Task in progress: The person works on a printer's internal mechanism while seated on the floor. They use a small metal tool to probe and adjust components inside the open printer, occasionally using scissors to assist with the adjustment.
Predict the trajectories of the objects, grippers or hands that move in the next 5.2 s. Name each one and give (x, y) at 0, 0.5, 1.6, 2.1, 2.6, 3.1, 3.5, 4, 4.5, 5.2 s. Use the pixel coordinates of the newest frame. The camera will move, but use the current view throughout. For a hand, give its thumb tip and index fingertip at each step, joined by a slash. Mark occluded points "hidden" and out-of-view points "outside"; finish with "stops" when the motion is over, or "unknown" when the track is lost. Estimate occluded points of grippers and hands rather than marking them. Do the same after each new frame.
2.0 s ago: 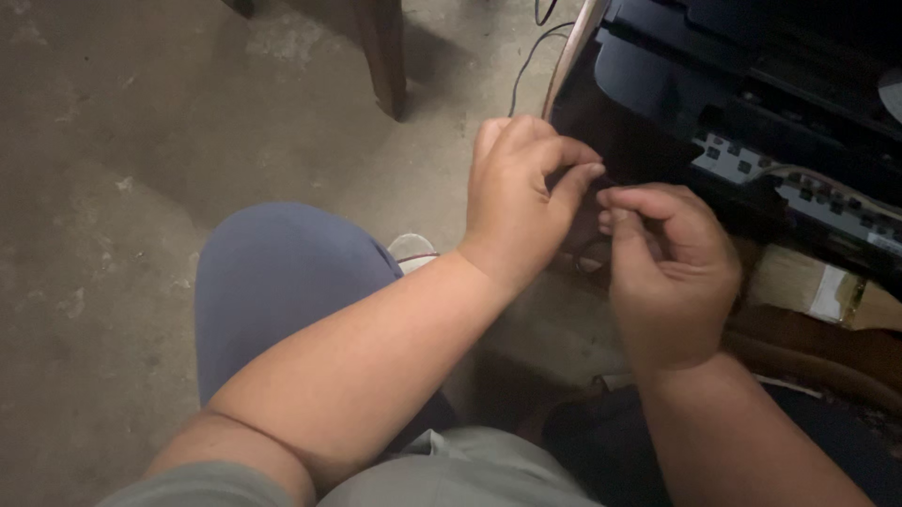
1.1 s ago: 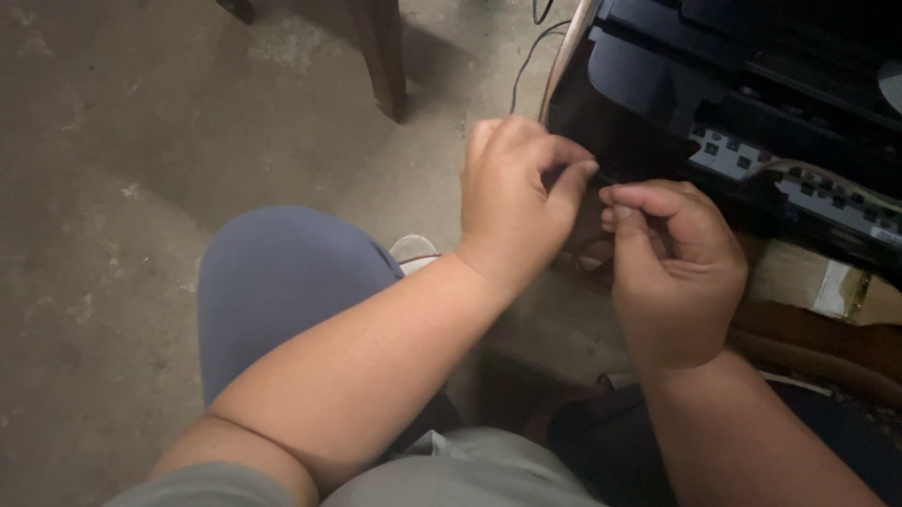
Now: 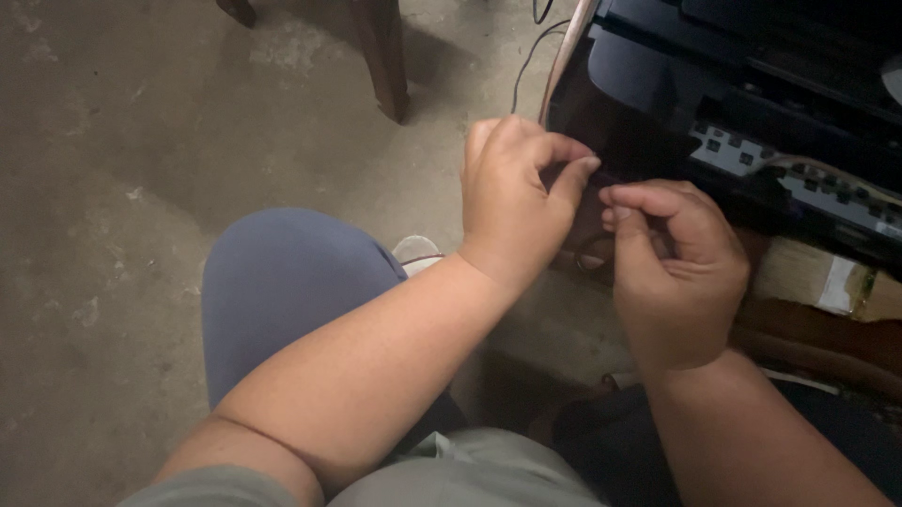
tiny metal piece: (602, 172) (598, 162) (587, 155) stops
left hand: (592, 163)/(582, 161) (591, 163)/(574, 161) (584, 157)/(571, 162) (583, 163)/(575, 169) (584, 163)/(578, 171) (590, 163)/(580, 159) (588, 173)/(589, 168) (587, 178)/(589, 171) stops
right hand: (622, 202)/(612, 201) (614, 192)/(616, 175) (612, 195)/(587, 162) (623, 200)/(587, 169) (625, 206)/(587, 169) (623, 208)/(587, 167) (627, 208)/(590, 172) (622, 210)/(584, 173) (611, 213)/(585, 169) (606, 214)/(583, 168)

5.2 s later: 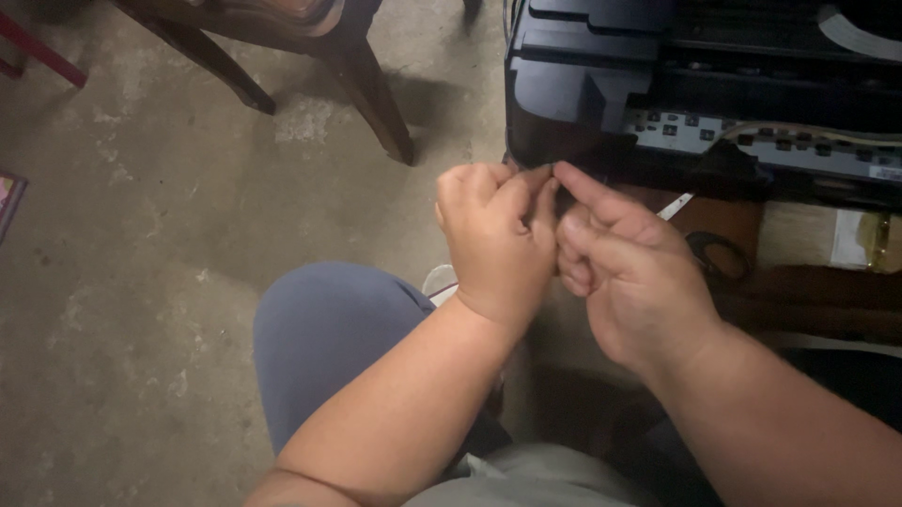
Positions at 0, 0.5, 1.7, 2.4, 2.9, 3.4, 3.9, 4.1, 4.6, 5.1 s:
black-handled scissors: (672, 210) (672, 210) (632, 233) (643, 205) (622, 196) (612, 209) (620, 222) (608, 233) (629, 231) (641, 235)
left hand: (555, 187)/(551, 175) (556, 185)/(554, 174) (521, 165)/(519, 162) (526, 165)/(524, 160) (534, 166)/(532, 163) (552, 185)/(561, 162) (561, 193)/(562, 182) (559, 185)/(563, 176) (574, 201)/(574, 193) (555, 180)/(564, 165)
right hand: (573, 215)/(555, 171) (577, 218)/(560, 176) (610, 276)/(606, 212) (649, 217)/(668, 206) (633, 208)/(637, 187) (629, 225)/(638, 192) (620, 231)/(611, 170) (617, 239)/(620, 185) (620, 239)/(623, 192) (617, 250)/(622, 231)

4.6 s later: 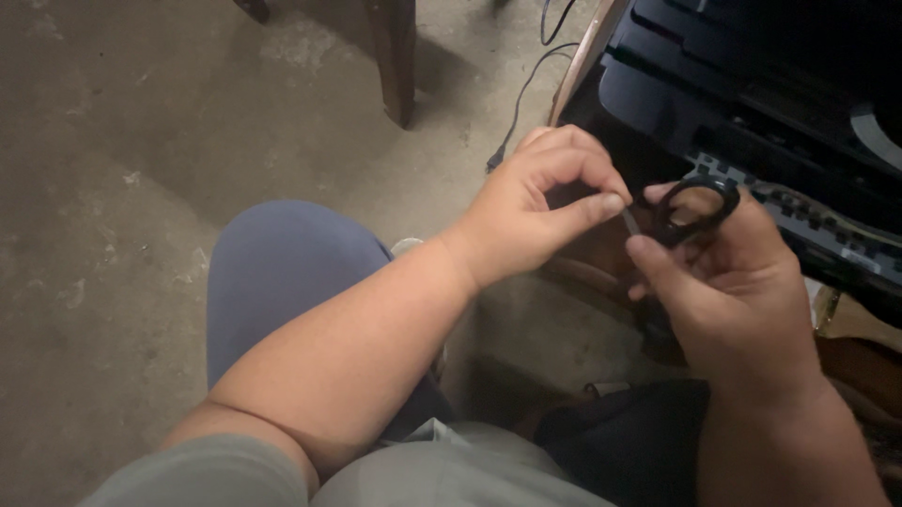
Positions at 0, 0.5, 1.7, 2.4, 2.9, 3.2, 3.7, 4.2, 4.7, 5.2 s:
black-handled scissors: (657, 248) (668, 253) (666, 218) (715, 230) (700, 252) (693, 267) (645, 266) (768, 272) stops
left hand: (612, 208)/(612, 201) (602, 184)/(613, 172) (563, 132)/(573, 125) (571, 145)/(568, 151) (585, 172)/(594, 193) (547, 152)/(551, 158) (550, 146)/(542, 152) (565, 182)/(565, 186) (583, 217)/(586, 224) (582, 225)/(588, 227)
right hand: (642, 254)/(659, 210) (638, 263)/(650, 246) (640, 225)/(657, 206) (679, 231)/(716, 213) (661, 251)/(688, 242) (660, 281)/(677, 260) (654, 267)/(635, 237) (655, 250)/(651, 223) (626, 234)/(636, 216) (615, 225)/(625, 213)

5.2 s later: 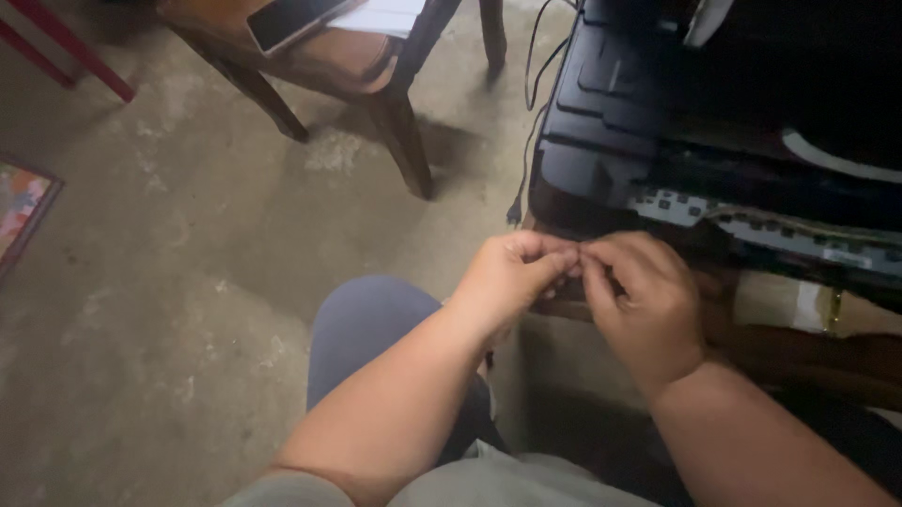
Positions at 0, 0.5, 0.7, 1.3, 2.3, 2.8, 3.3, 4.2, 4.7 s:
tiny metal piece: (579, 248) (583, 244) (576, 241) (555, 232) (560, 233) (559, 244) (557, 228) stops
left hand: (572, 256)/(580, 256) (572, 253)/(577, 244) (565, 247)/(567, 238) (549, 236)/(545, 230) stops
right hand: (587, 257)/(590, 247) (593, 254)/(592, 245) (594, 260)/(587, 245) (598, 272)/(591, 257) (586, 274)/(581, 261) (590, 268)/(588, 258) (589, 269)/(586, 254) (567, 277)/(560, 244) (564, 279)/(564, 242)

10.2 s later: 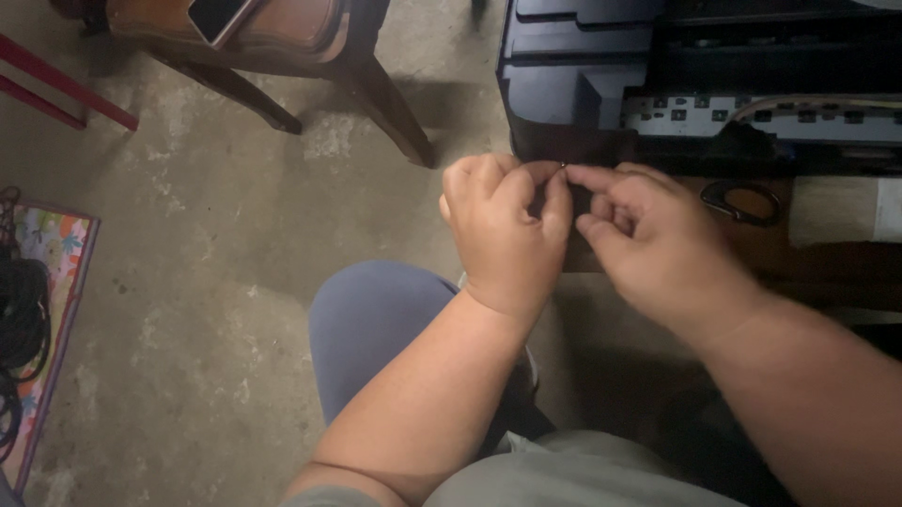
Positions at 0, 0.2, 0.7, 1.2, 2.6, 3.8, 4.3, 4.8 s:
right hand: (582, 225)/(572, 175) (586, 224)/(574, 175) (583, 226)/(569, 176) (584, 227)/(567, 179) (577, 227)/(563, 174) (575, 231)/(559, 174) (574, 231)/(562, 180) (583, 233)/(572, 205)

